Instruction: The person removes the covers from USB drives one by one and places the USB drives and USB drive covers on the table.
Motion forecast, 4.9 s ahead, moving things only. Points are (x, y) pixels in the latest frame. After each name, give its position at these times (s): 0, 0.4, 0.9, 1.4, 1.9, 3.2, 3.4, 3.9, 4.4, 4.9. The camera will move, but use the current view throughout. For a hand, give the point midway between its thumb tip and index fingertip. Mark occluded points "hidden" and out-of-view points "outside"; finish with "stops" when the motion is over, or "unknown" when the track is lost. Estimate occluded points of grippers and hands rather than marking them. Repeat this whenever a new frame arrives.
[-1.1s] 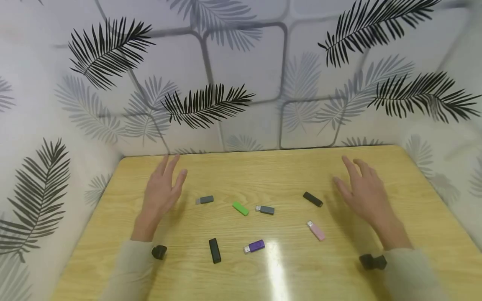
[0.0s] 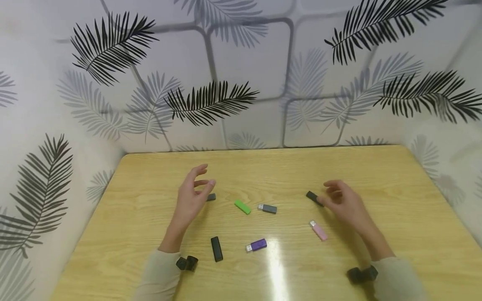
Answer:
black USB drive: (316, 199) (317, 199) (316, 200) (311, 200) (303, 199) (287, 207) (286, 208) (278, 203) (274, 198) (275, 200)
black USB cap: (309, 194) (309, 194) (309, 196) (303, 196) (295, 195) (276, 203) (274, 205) (267, 202) stops
left hand: (215, 172) (224, 176) (237, 181) (248, 186) (258, 190) (278, 199) (277, 202) (270, 199) (266, 195) (266, 198)
right hand: (316, 188) (313, 195) (313, 198) (307, 198) (302, 198) (285, 204) (284, 206) (276, 202) stops

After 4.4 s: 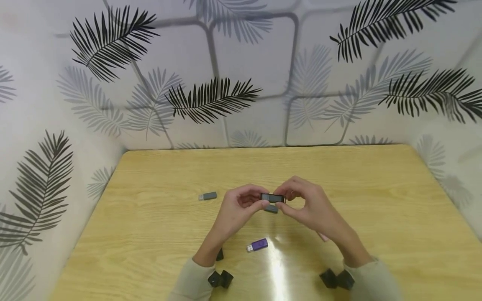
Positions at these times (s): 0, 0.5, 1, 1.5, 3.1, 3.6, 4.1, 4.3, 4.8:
black USB drive: (276, 198) (277, 200) (277, 201) (277, 201) (278, 202) (310, 188) (306, 186) (305, 187) (301, 187)
black USB cap: (264, 197) (266, 199) (265, 200) (265, 200) (266, 202) (249, 191) (233, 181) stops
right hand: (275, 197) (275, 200) (276, 200) (276, 201) (278, 201) (303, 189) (305, 188) (303, 187) (299, 187)

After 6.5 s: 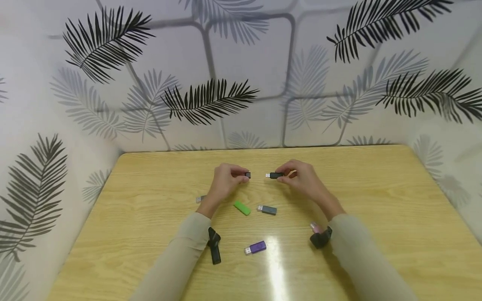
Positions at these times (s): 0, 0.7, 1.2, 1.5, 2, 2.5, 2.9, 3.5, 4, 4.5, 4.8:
left hand: (249, 173) (254, 172) (254, 171) (254, 171) (254, 169) (249, 168) (241, 173) (230, 178) (217, 188) (207, 194) (208, 197)
right hand: (276, 174) (271, 173) (270, 173) (270, 172) (269, 170) (274, 169) (276, 171) (274, 176) (271, 178) (262, 183) (256, 187)

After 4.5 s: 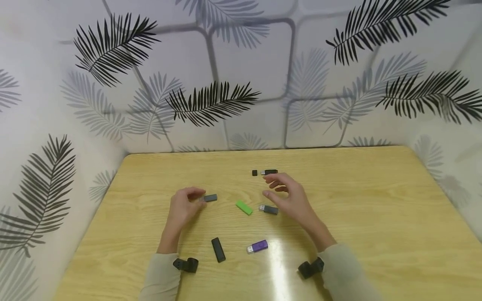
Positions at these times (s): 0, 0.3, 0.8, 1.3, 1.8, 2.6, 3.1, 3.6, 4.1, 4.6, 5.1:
gray USB drive: (210, 198) (211, 199) (216, 200) (227, 200) (239, 207) (248, 204) (253, 203) (269, 191) (275, 188) (278, 188) (279, 186)
clear USB cap: (202, 200) (203, 202) (208, 204) (218, 203) (229, 208) (239, 204) (243, 203) (234, 196) (236, 196) (235, 195) (242, 191)
left hand: (210, 193) (210, 197) (215, 199) (225, 199) (234, 203) (244, 200) (247, 201) (239, 193) (240, 193) (239, 191) (246, 188)
right hand: (263, 182) (258, 187) (249, 193) (239, 201) (240, 204) (250, 201) (254, 202) (269, 191) (275, 187) (278, 187) (279, 185)

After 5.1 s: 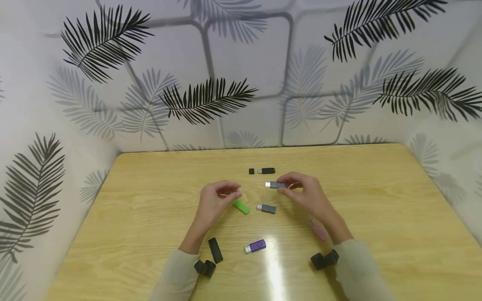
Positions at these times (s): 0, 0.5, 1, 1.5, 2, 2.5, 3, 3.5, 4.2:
gray USB drive: (276, 185) (274, 181) (272, 178) stops
clear USB cap: (239, 191) (247, 183) (250, 180) stops
left hand: (243, 187) (250, 181) (252, 177) (253, 177) (253, 177) (251, 176) (246, 177) (248, 183) (259, 191)
right hand: (276, 184) (274, 180) (272, 176) (270, 176) (269, 176) (271, 174) (273, 176) (287, 183) (303, 209)

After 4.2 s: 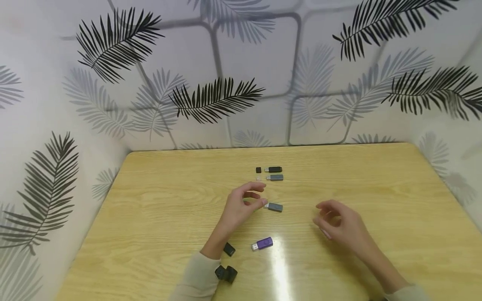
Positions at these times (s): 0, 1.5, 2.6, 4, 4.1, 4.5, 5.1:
pink USB drive: (326, 232) (327, 229) (307, 213) (286, 196) stops
clear USB cap: hidden (315, 223) (294, 209) (271, 194) stops
left hand: (266, 190) (301, 210) (295, 205) (273, 192) stops
right hand: (310, 208) (319, 224) (301, 208) (282, 194) stops

